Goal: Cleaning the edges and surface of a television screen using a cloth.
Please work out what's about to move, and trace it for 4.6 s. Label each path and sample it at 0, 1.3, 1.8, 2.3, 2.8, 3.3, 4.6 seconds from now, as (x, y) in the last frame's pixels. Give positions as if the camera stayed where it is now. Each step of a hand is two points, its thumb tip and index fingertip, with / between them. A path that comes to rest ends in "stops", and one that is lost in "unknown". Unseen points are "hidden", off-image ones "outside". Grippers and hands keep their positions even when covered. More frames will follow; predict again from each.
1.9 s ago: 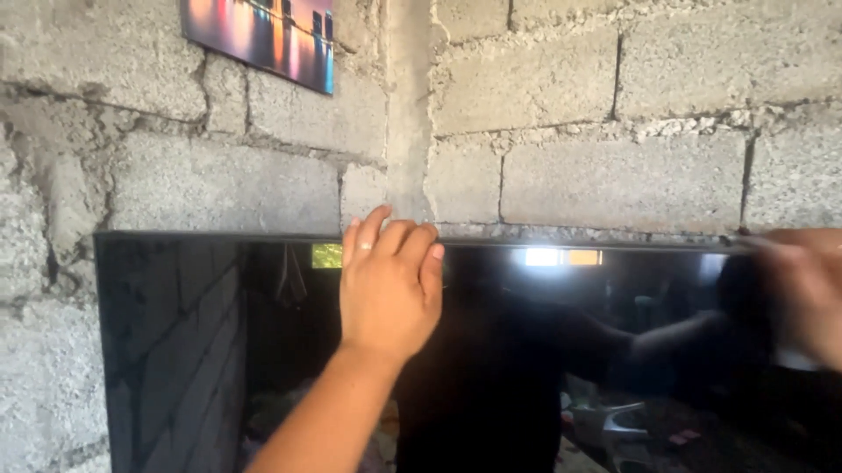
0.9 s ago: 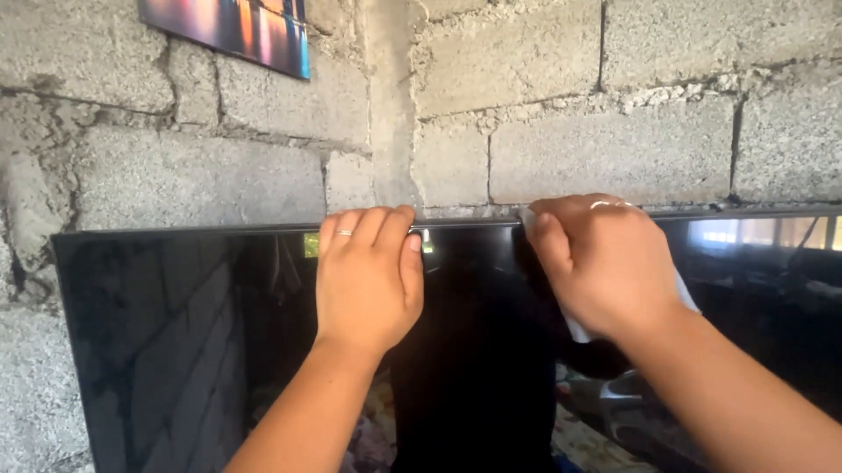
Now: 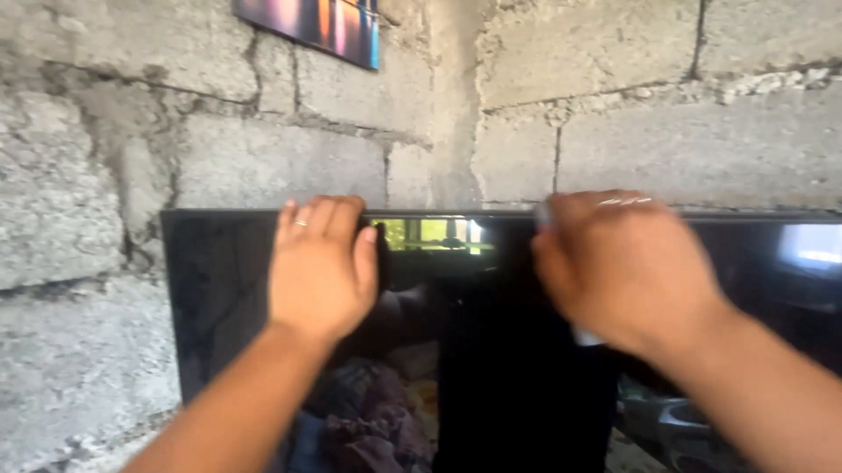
pink and white cloth: (579, 269) (390, 263) (384, 269) (264, 242) (343, 255) (431, 270) (530, 258)
left hand: (371, 237)/(360, 205) (288, 230)/(300, 207) (192, 218)/(215, 219) (177, 206)/(180, 183) (182, 193)/(186, 187) (431, 189)/(409, 216) (476, 247)/(469, 207)
right hand: (540, 239)/(565, 235) (371, 245)/(366, 203) (364, 281)/(383, 252) (190, 268)/(205, 228) (184, 288)/(203, 239) (390, 286)/(387, 235) (428, 290)/(437, 214)

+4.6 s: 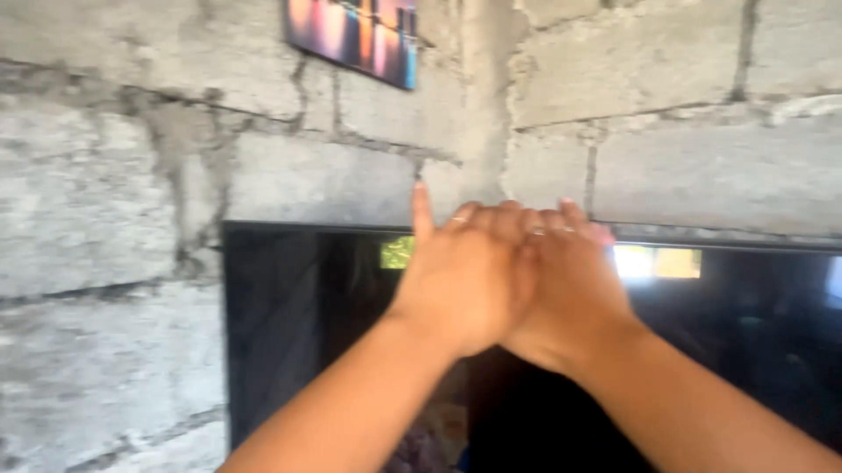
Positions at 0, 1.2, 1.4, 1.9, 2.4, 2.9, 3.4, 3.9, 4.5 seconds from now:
pink and white cloth: (579, 269) hidden hidden (713, 342) hidden hidden hidden (402, 255) (275, 262)
left hand: (526, 256)/(518, 218) (252, 249)/(242, 204) (295, 249)/(279, 213) (747, 263)/(678, 266) outside outside outside/(790, 238) (358, 247)/(346, 199) (218, 257)/(221, 219)
right hand: (476, 297)/(486, 224) (240, 280)/(253, 224) (274, 284)/(282, 223) (656, 328)/(640, 262) outside outside (762, 300)/(766, 230) (335, 260)/(347, 212) (212, 285)/(237, 228)

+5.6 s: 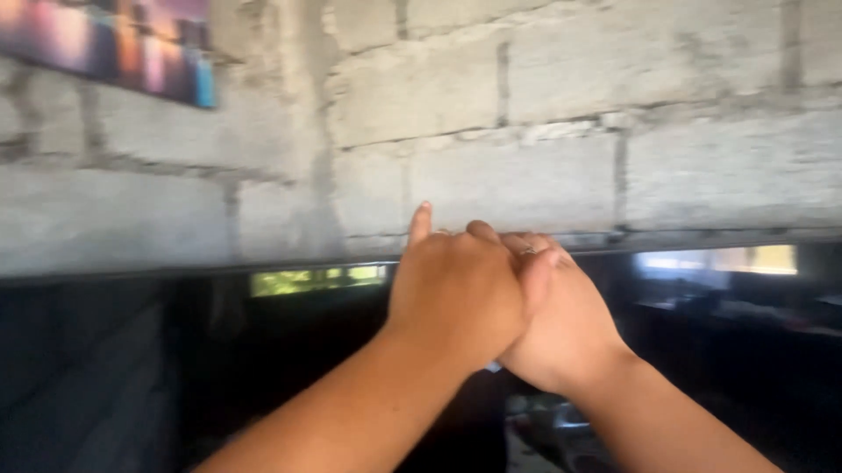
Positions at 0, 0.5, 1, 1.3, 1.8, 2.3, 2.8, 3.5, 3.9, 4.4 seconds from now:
pink and white cloth: (507, 322) (772, 310) outside outside outside outside outside outside outside outside
left hand: (547, 257)/(502, 262) outside/(782, 198) outside outside/(816, 228) outside/(800, 230) outside/(795, 217) (803, 250)/(761, 208) (780, 246)/(749, 213) (777, 245)/(748, 211) (782, 247)/(754, 207)
right hand: (467, 313)/(467, 243) (789, 268)/(775, 207) outside outside outside outside outside outside outside outside

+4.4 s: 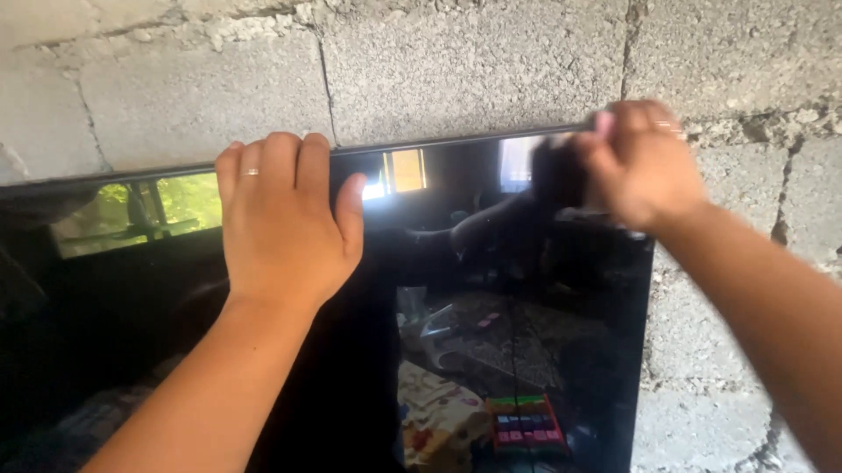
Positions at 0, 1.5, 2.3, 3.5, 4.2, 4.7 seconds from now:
pink and white cloth: (613, 168) (427, 173) (595, 170) (481, 192) (491, 184) (475, 190)
left hand: (358, 184)/(322, 142) (368, 177)/(344, 140) (359, 186)/(327, 149) (347, 183)/(323, 135) stops
right hand: (583, 133)/(617, 114) (404, 189)/(480, 120) (575, 144)/(637, 126) (462, 175)/(478, 129) (467, 188)/(480, 115) (453, 160)/(481, 160)

